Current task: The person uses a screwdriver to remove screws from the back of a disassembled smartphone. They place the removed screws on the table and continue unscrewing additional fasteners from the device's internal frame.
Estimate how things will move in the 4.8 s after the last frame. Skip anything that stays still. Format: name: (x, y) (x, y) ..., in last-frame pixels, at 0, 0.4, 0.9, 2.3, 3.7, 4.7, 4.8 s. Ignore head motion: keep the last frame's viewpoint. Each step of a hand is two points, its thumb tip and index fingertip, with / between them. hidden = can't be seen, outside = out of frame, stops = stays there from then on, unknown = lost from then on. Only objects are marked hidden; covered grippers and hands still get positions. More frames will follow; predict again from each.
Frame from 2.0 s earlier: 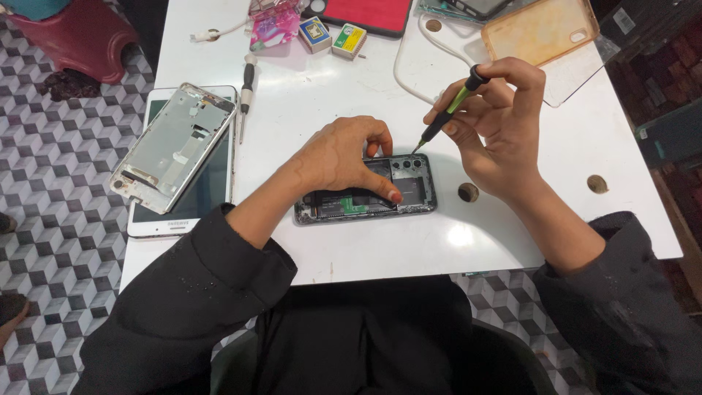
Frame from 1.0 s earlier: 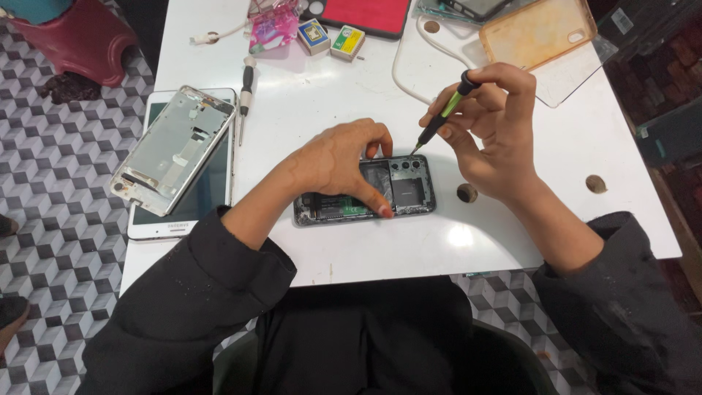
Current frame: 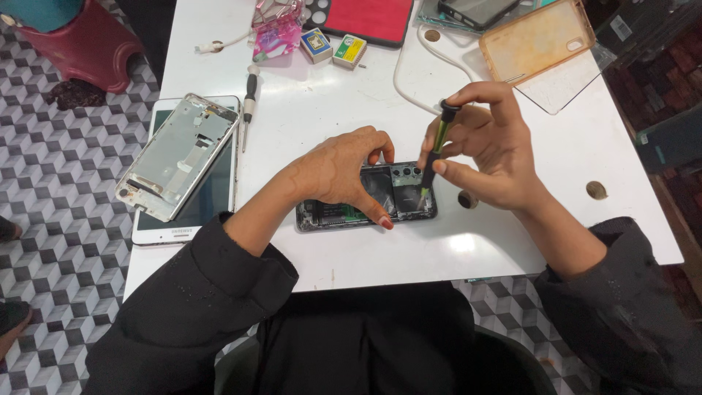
black and lime-green precision screwdriver: (434, 155) (443, 155) (436, 162) (437, 171) (447, 152) (444, 175) (453, 178)
right hand: (437, 162)/(453, 103) (446, 159)/(460, 107) (439, 170)/(449, 114) (445, 181)/(443, 129) (448, 158)/(470, 106) (452, 186)/(459, 142) (469, 177)/(477, 147)

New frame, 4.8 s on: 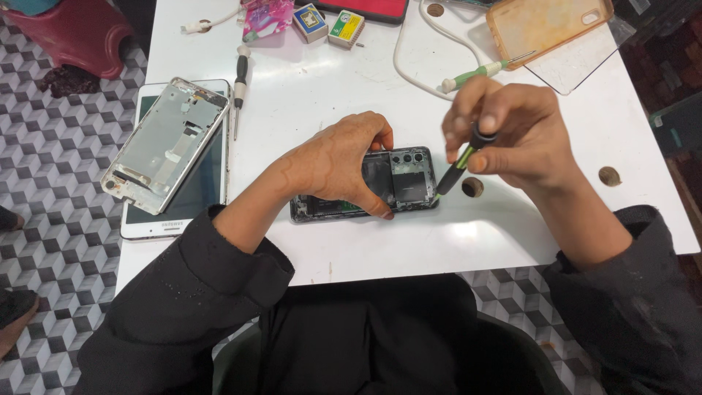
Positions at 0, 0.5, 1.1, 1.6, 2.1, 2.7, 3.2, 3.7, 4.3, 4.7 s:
black and lime-green precision screwdriver: (458, 167) (453, 168) (453, 164) (447, 158) (450, 150) (449, 157) (446, 153) (447, 158) (450, 159) (449, 154)
left hand: (385, 220)/(384, 153) (384, 221)/(380, 157) (387, 220)/(386, 153) (388, 221)/(386, 155) (388, 220)/(386, 155) (386, 219)/(385, 152) (387, 219)/(386, 155) (387, 220)/(386, 155) (399, 224)/(412, 156) (402, 224)/(419, 180)
right hand: (476, 165)/(485, 133) (478, 167)/(479, 144) (466, 155)/(467, 130) (453, 156)/(463, 112) (456, 151)/(476, 97) (459, 150)/(457, 112) (454, 149)/(453, 108) (459, 156)/(461, 115) (458, 157)/(470, 114) (452, 155)/(468, 102)

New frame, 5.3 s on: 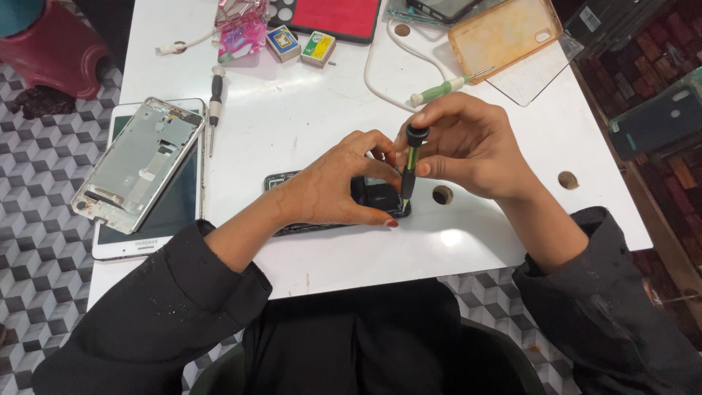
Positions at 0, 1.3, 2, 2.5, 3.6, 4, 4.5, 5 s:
left hand: (388, 231)/(397, 195) (391, 232)/(401, 196) (392, 232)/(401, 198) (394, 233)/(398, 201) (392, 234)/(398, 207) (395, 234)/(401, 200) (394, 233)/(398, 167) (390, 240)/(385, 170)

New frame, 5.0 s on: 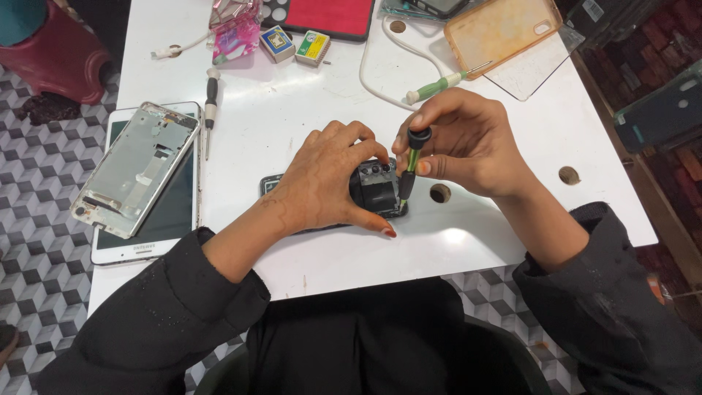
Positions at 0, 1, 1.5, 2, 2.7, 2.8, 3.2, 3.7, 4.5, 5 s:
black and lime-green precision screwdriver: (410, 169) (410, 169) (410, 169) (412, 168) (418, 168) (420, 167) (449, 99) (428, 98) (413, 87) (408, 90)
left hand: (387, 240)/(381, 170) (390, 234)/(393, 207) (389, 233)/(391, 212) (393, 230)/(393, 213) (395, 228)/(395, 219) (398, 229)/(395, 219) (407, 240)/(399, 230) (386, 199)/(398, 193) (306, 121)/(301, 125) (270, 122)/(271, 102)
right hand: (417, 165)/(415, 128) (417, 165)/(415, 129) (417, 165)/(416, 129) (421, 165)/(419, 129) (425, 164)/(428, 127) (429, 165)/(434, 125) (461, 99)/(492, 40) (431, 98)/(459, 65) (407, 121)/(430, 37) (402, 124)/(413, 41)

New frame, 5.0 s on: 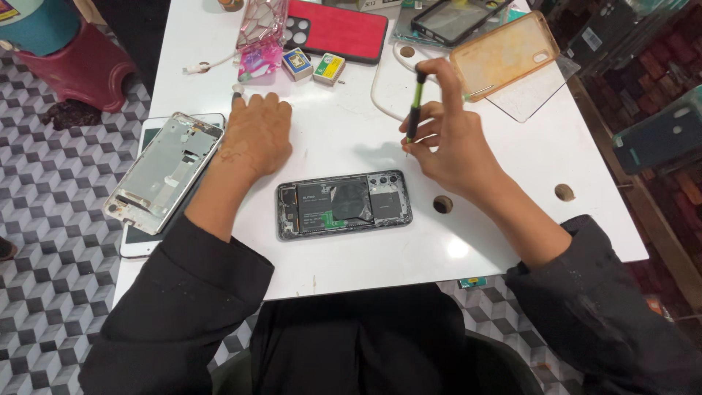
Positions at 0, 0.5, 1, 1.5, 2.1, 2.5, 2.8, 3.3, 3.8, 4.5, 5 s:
black and lime-green precision screwdriver: (415, 111) (388, 107) (397, 105) (397, 106) (395, 106) (395, 107) (395, 108) (394, 108) (394, 108) (394, 109) (397, 100)
left hand: (282, 136)/(284, 117) (271, 133)/(278, 130) (262, 132)/(271, 130) (265, 131)/(267, 133) (269, 133)/(267, 132) (267, 131)/(266, 130) (268, 132)/(266, 131) (274, 136)/(264, 135) (273, 133)/(267, 134) stops
right hand: (408, 142)/(421, 68) (400, 147)/(375, 62) (403, 146)/(390, 56) (401, 148)/(388, 57) (401, 148)/(388, 57) (402, 150)/(387, 57) (402, 150)/(387, 58) (402, 151)/(386, 57) (402, 149)/(387, 57) (403, 151)/(384, 58) (390, 143)/(401, 40)

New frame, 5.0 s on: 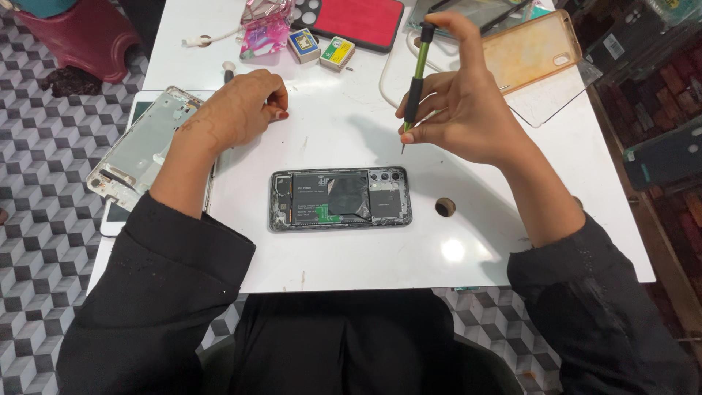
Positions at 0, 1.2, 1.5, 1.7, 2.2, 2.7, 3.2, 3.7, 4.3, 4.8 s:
black and lime-green precision screwdriver: (416, 87) (392, 131) (401, 129) (395, 131) (398, 127) (401, 127) (405, 126) stops
left hand: (279, 110)/(277, 108) (348, 137)/(354, 128) (382, 167)/(396, 151) (383, 166)/(390, 151) (389, 169)/(392, 157) (390, 170)/(389, 160) (380, 165)/(390, 160) (376, 158)/(390, 153) (374, 163)/(389, 155) (376, 168)/(391, 159)
right hand: (402, 133)/(429, 20) (387, 164)/(400, 97) (404, 128)/(425, 96) (397, 148)/(410, 105) (389, 131)/(406, 85) (405, 125)/(421, 77) (410, 114)/(425, 92) (412, 115)/(427, 92) (410, 116)/(423, 92) (408, 123)/(430, 102)

